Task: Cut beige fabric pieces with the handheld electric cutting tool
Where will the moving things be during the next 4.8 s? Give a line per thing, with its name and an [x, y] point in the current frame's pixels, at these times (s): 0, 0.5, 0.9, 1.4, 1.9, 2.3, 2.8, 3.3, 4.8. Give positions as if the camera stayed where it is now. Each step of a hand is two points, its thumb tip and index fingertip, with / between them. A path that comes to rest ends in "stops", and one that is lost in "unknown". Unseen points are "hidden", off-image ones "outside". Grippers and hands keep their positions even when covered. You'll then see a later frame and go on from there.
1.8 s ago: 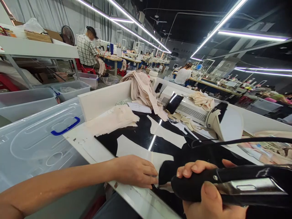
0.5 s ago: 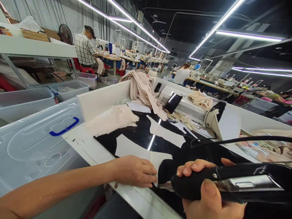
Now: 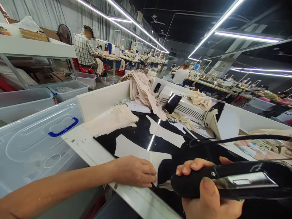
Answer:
black handheld electric cutting tool: [228, 181] [227, 178] [227, 178] [225, 177] [239, 187] [238, 157] [233, 156] [229, 153] [231, 160]
beige fabric piece: [142, 156] [142, 157] [142, 156] [142, 156] [141, 163] [134, 158] [132, 157] stops
left hand: [154, 188]/[155, 181] [154, 188]/[155, 181] [153, 188]/[156, 181] [153, 185]/[158, 178] [148, 188]/[152, 187] [163, 177]/[168, 175] [161, 174]/[166, 170] stops
right hand: [203, 169]/[224, 158] [200, 167]/[223, 156] [198, 165]/[223, 156] [195, 164]/[220, 155] [207, 173]/[233, 164] [218, 148]/[229, 152] [210, 146]/[220, 149] [206, 145]/[218, 147] [206, 149]/[218, 150]

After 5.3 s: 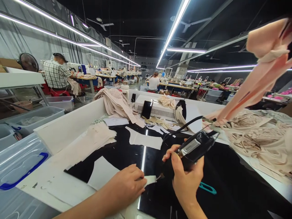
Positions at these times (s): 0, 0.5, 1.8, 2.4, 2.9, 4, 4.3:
black handheld electric cutting tool: [190, 153] [194, 157] [187, 153] [185, 153] [190, 155] [192, 161] [193, 165]
beige fabric piece: [116, 181] [123, 183] [124, 184] [125, 184] [124, 183] [124, 183] [125, 179]
left hand: [145, 187]/[145, 188] [142, 187]/[144, 191] [145, 187]/[146, 189] [145, 188]/[147, 188] [142, 186]/[147, 189] [136, 185]/[145, 186] [129, 185]/[141, 185]
right hand: [172, 150]/[183, 145] [175, 152]/[190, 144] [171, 148]/[185, 142] [168, 148]/[182, 142] [173, 149]/[188, 143] [175, 155]/[190, 147] [173, 158]/[190, 151]

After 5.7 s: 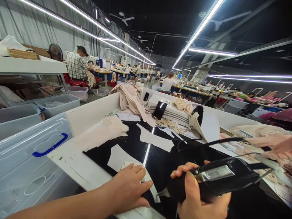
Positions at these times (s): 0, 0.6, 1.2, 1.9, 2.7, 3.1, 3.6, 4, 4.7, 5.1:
black handheld electric cutting tool: [211, 179] [193, 157] [186, 151] [188, 148] [216, 178] [216, 185] [208, 184] [210, 184] [203, 173] [199, 166]
beige fabric piece: [132, 172] [133, 171] [133, 170] [132, 167] [140, 186] [140, 188] [139, 186] [140, 188] stops
left hand: [150, 209]/[151, 184] [150, 217]/[152, 184] [147, 214]/[152, 184] [140, 187]/[148, 176] [134, 186]/[136, 190] [143, 197]/[149, 208] [144, 198]/[150, 202] [142, 194]/[150, 198] [142, 193]/[151, 199] [142, 192]/[152, 200]
right hand: [185, 168]/[208, 164] [175, 150]/[191, 146] [170, 145]/[180, 145] [173, 142]/[182, 143] [193, 168]/[207, 161] [191, 176]/[206, 167] [185, 176]/[200, 167] [184, 176]/[200, 167] [180, 164]/[197, 158] [177, 157]/[195, 151]

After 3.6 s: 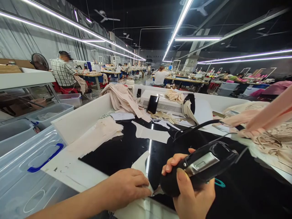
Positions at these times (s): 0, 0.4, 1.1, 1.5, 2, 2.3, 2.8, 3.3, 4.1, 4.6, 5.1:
black handheld electric cutting tool: [198, 168] [200, 167] [193, 158] [188, 152] [189, 156] [189, 156] [187, 153] [182, 148] [188, 156] [188, 157] [181, 153]
beige fabric piece: [139, 182] [141, 184] [141, 184] [142, 184] [143, 187] [142, 189] [141, 189] [140, 187] [145, 194] stops
left hand: [145, 193]/[152, 196] [143, 189]/[151, 192] [143, 188]/[152, 192] [143, 187]/[153, 193] [146, 194]/[152, 190] [145, 187]/[147, 189] [143, 187]/[146, 186] [143, 187]/[146, 185] [140, 181]/[145, 184] [138, 194]/[144, 184] [139, 198]/[144, 185]
right hand: [177, 165]/[190, 153] [176, 164]/[190, 153] [171, 154]/[187, 145] [168, 148]/[184, 139] [168, 152]/[184, 142] [168, 152]/[183, 143] [168, 149]/[183, 141] [163, 144]/[177, 138] [167, 153]/[181, 144] [167, 154]/[182, 145] [163, 149]/[178, 141]

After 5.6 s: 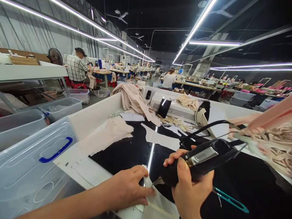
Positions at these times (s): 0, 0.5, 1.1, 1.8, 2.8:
black handheld electric cutting tool: [197, 161] [193, 157] [196, 155] [183, 145] [203, 143]
beige fabric piece: [154, 202] [154, 201] [151, 197] stops
left hand: [146, 206]/[154, 193] [146, 205]/[155, 193] [143, 175]/[144, 176] [142, 175]/[143, 176] [141, 170]/[143, 172]
right hand: [178, 154]/[192, 150] [175, 151]/[189, 146] [178, 150]/[188, 148] [167, 143]/[176, 142] [181, 147]/[192, 140]

